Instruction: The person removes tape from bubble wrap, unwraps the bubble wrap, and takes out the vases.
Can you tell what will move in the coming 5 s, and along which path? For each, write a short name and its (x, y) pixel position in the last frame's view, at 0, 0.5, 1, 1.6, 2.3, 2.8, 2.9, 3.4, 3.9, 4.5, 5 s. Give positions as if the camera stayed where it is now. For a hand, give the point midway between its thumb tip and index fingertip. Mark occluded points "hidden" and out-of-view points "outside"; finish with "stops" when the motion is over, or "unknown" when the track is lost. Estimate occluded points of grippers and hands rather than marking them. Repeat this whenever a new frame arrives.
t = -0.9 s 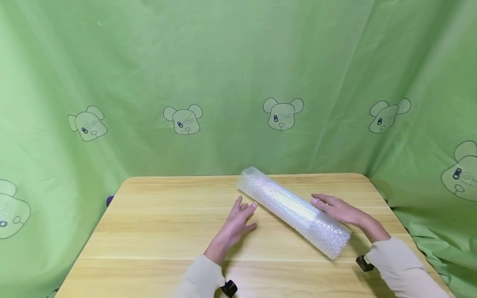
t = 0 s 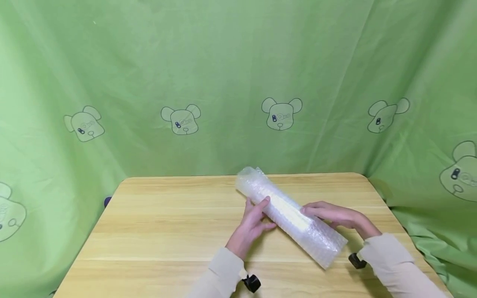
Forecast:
clear bubble wrap sheet: (291, 217) (287, 220) (279, 220) (270, 220) (264, 220) (259, 221) (258, 221) (252, 220) stops
white ribbed vase: (280, 206) (276, 208) (270, 208) (264, 207) (259, 206) (257, 207) (256, 208) (249, 206) stops
left hand: (270, 197) (274, 200) (274, 200) (269, 200) (263, 199) (260, 204) (259, 204) (251, 204) stops
right hand: (313, 210) (306, 217) (298, 221) (287, 218) (287, 214) (279, 211) (278, 210) (273, 208) (270, 205) (270, 206) (267, 195)

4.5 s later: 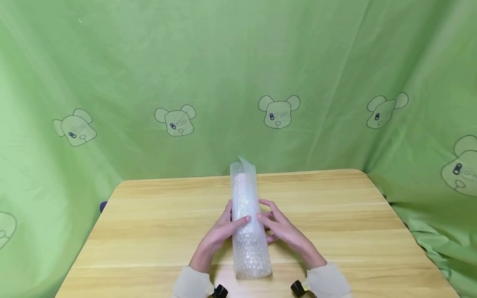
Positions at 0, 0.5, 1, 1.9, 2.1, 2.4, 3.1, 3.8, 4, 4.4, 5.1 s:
right hand: (269, 206) (267, 196) (251, 200) (247, 201) (247, 202) (247, 202) (249, 201) (250, 200) (251, 201) (251, 201) (255, 199)

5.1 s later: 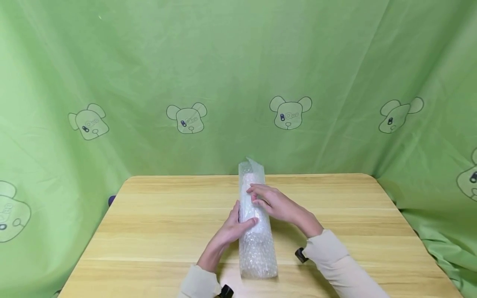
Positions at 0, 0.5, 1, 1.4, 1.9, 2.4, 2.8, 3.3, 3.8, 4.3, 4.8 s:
clear bubble wrap sheet: (256, 219) (257, 220) (260, 220) (261, 220) (264, 220) (265, 220) stops
right hand: (263, 199) (270, 201) (276, 199) (293, 203) (301, 203) (306, 210) (306, 220) (309, 219) (308, 216) (303, 207) (292, 221)

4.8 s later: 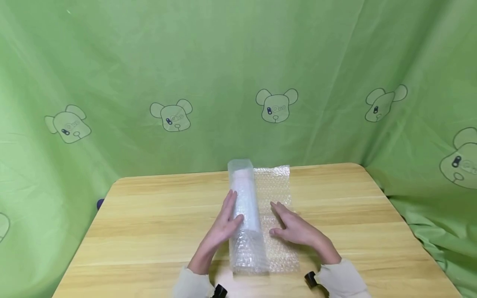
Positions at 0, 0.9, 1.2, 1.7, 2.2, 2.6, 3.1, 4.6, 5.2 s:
left hand: (250, 201) (246, 206) (246, 206) (243, 206) (239, 206) (238, 208) (238, 205) (228, 208) (205, 211)
right hand: (283, 215) (278, 221) (280, 223) (286, 222) (290, 221) (294, 220) (297, 220) stops

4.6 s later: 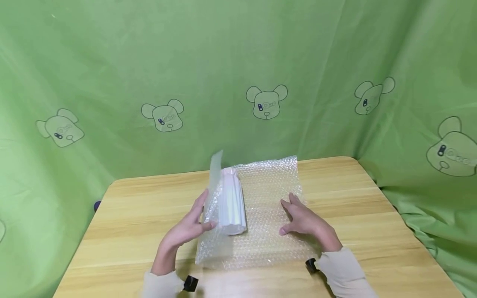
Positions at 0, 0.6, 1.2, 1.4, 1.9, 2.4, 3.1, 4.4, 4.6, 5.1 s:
clear bubble wrap sheet: (253, 214) (248, 213) (241, 214) stops
left hand: (222, 205) (200, 209) (178, 203) (181, 197) (220, 200) (215, 208) (215, 218) (227, 188) (232, 185) (240, 185)
right hand: (292, 215) (292, 215) (292, 214) (291, 214) (292, 214) (292, 215) (288, 193) (285, 197) stops

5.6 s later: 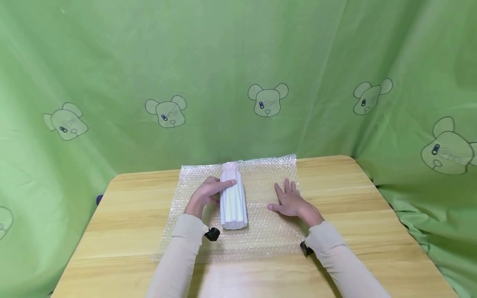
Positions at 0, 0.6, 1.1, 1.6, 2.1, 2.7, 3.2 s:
clear bubble wrap sheet: (239, 209) (240, 209) (241, 212) (244, 220) (247, 227) (247, 231) (247, 232)
white ribbed vase: (233, 195) (230, 187) (225, 173) (225, 161) (227, 150) (236, 150) (238, 154)
left hand: (243, 185) (235, 173) (231, 161) (234, 153) (235, 143) (245, 144) (247, 149)

